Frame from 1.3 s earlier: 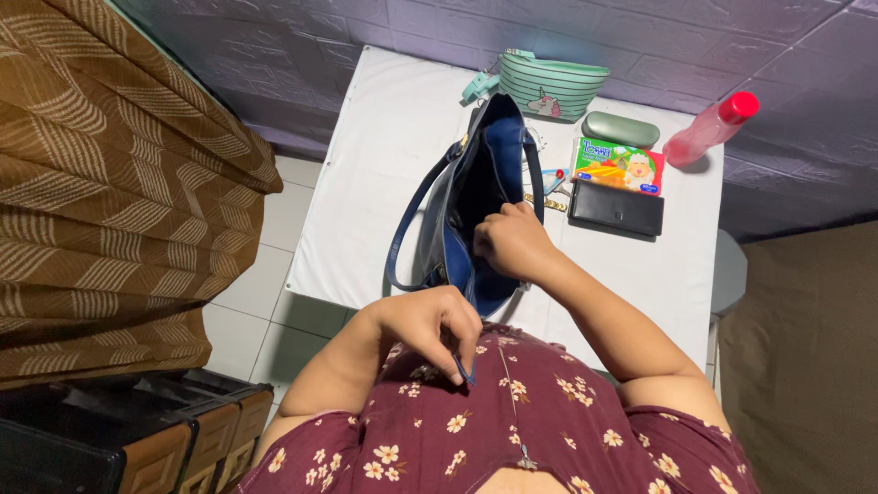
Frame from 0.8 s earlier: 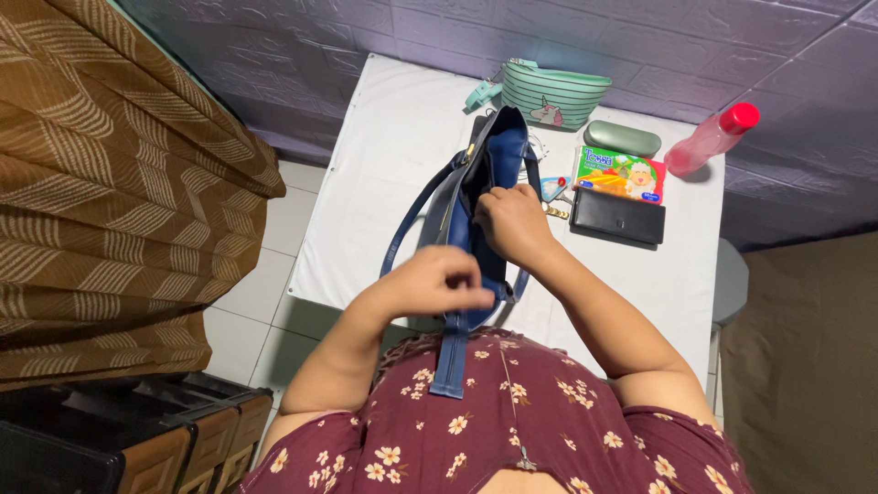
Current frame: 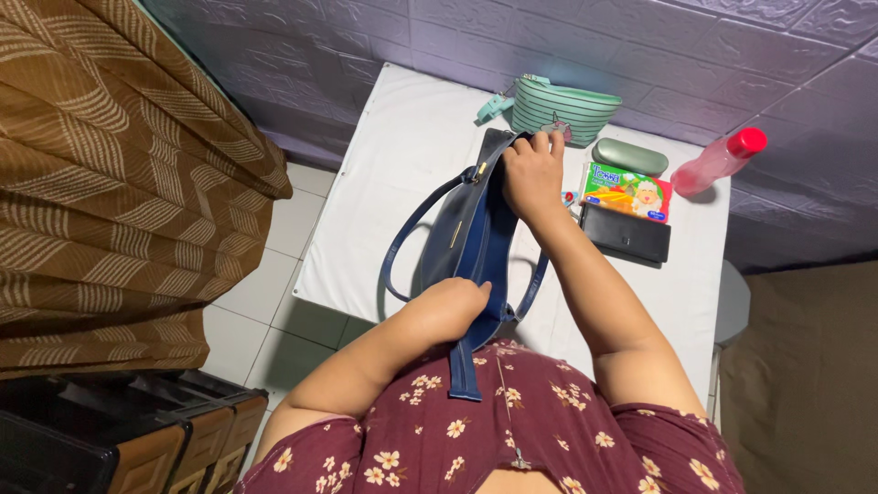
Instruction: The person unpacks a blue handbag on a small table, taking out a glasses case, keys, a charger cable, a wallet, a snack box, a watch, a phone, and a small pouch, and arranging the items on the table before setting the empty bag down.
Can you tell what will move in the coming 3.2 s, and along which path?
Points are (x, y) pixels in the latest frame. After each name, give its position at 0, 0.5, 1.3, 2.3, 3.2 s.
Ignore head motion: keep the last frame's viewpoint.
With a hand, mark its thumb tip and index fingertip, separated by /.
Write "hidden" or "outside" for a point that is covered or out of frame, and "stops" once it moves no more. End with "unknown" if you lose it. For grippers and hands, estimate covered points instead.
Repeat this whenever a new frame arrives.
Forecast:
navy blue handbag: (473, 240) (476, 239) (501, 228) (429, 256) (445, 262)
left hand: (465, 307)/(486, 281) (421, 262)/(392, 221) (550, 263)/(564, 224) (447, 258)/(440, 225) (458, 298)/(462, 255)
right hand: (510, 162)/(508, 156) (519, 230)/(525, 207) (589, 182)/(599, 96) (640, 258)/(650, 223) (607, 298)/(616, 284)

